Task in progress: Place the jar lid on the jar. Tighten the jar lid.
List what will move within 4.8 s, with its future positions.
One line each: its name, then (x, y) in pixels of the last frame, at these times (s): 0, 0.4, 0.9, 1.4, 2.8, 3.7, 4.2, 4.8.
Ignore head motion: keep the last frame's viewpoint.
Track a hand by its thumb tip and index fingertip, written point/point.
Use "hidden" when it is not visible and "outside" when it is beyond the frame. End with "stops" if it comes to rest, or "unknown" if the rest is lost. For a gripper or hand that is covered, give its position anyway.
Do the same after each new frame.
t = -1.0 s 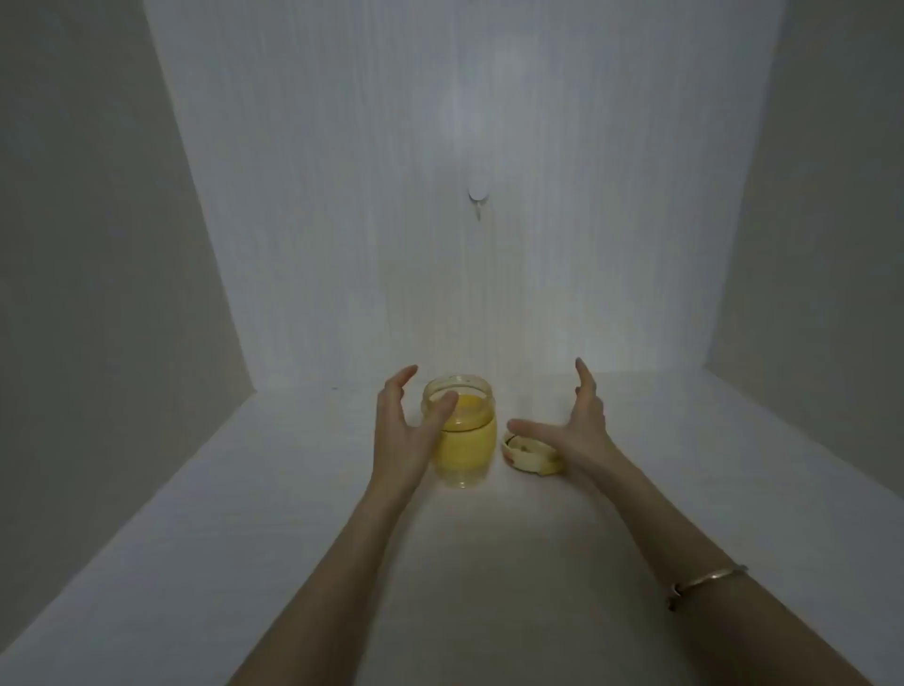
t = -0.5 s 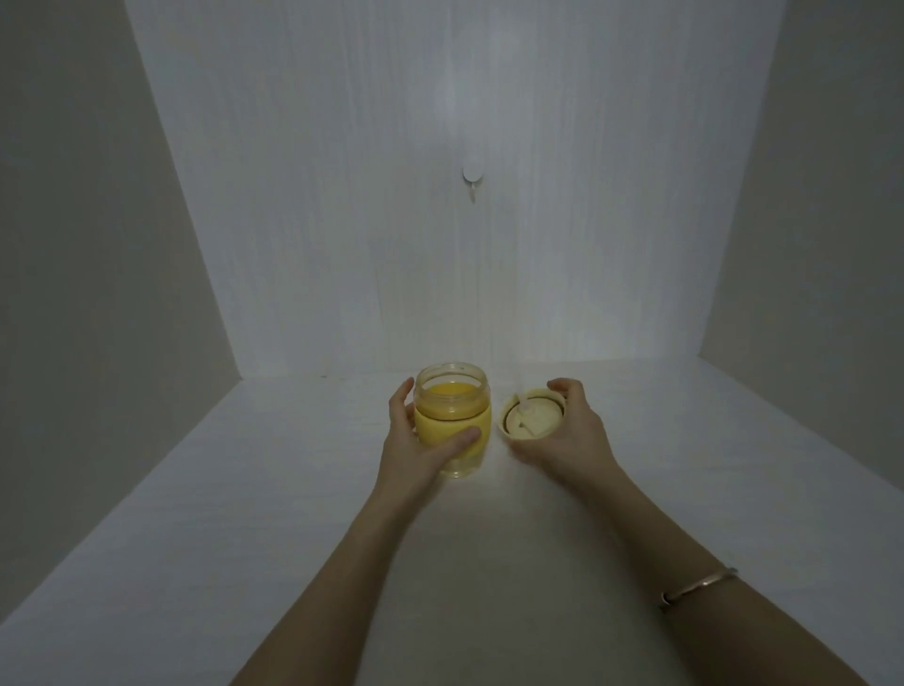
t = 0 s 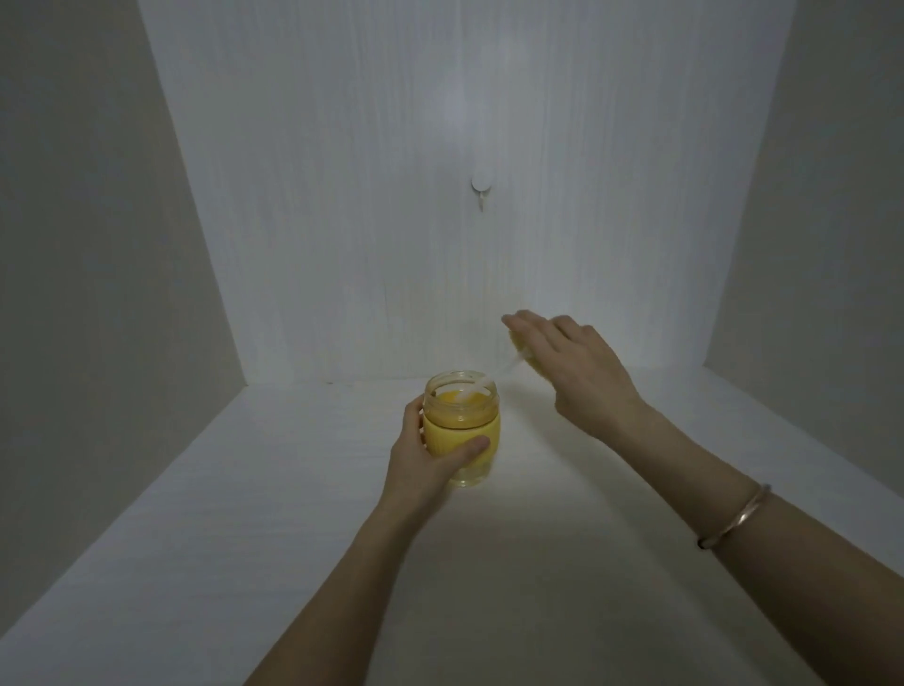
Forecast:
cream and yellow jar lid with straw: (534, 349) (458, 389) (461, 382) (457, 380) (460, 382) stops
right hand: (578, 373)/(512, 310) (482, 388)/(409, 379) (499, 400)/(441, 324) (448, 402)/(428, 352) (431, 396)/(436, 356) (411, 378)/(462, 360) (416, 384)/(460, 356) (419, 384)/(456, 359)

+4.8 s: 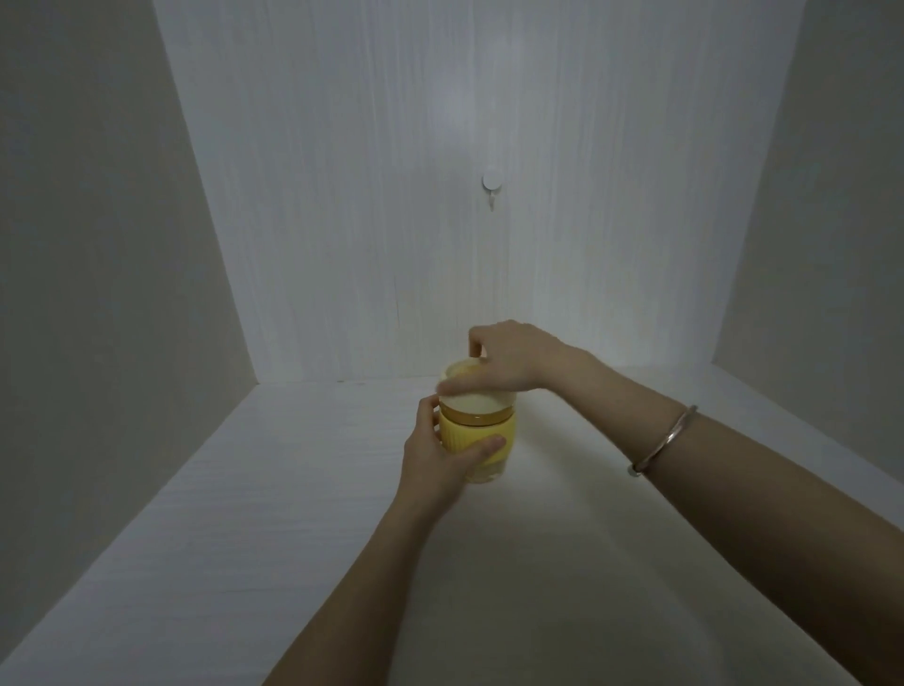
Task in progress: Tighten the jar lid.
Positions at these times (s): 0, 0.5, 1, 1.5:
right hand: (436, 381)/(470, 357) (453, 389)/(444, 355) (440, 399)/(435, 365) (434, 389)/(444, 362)

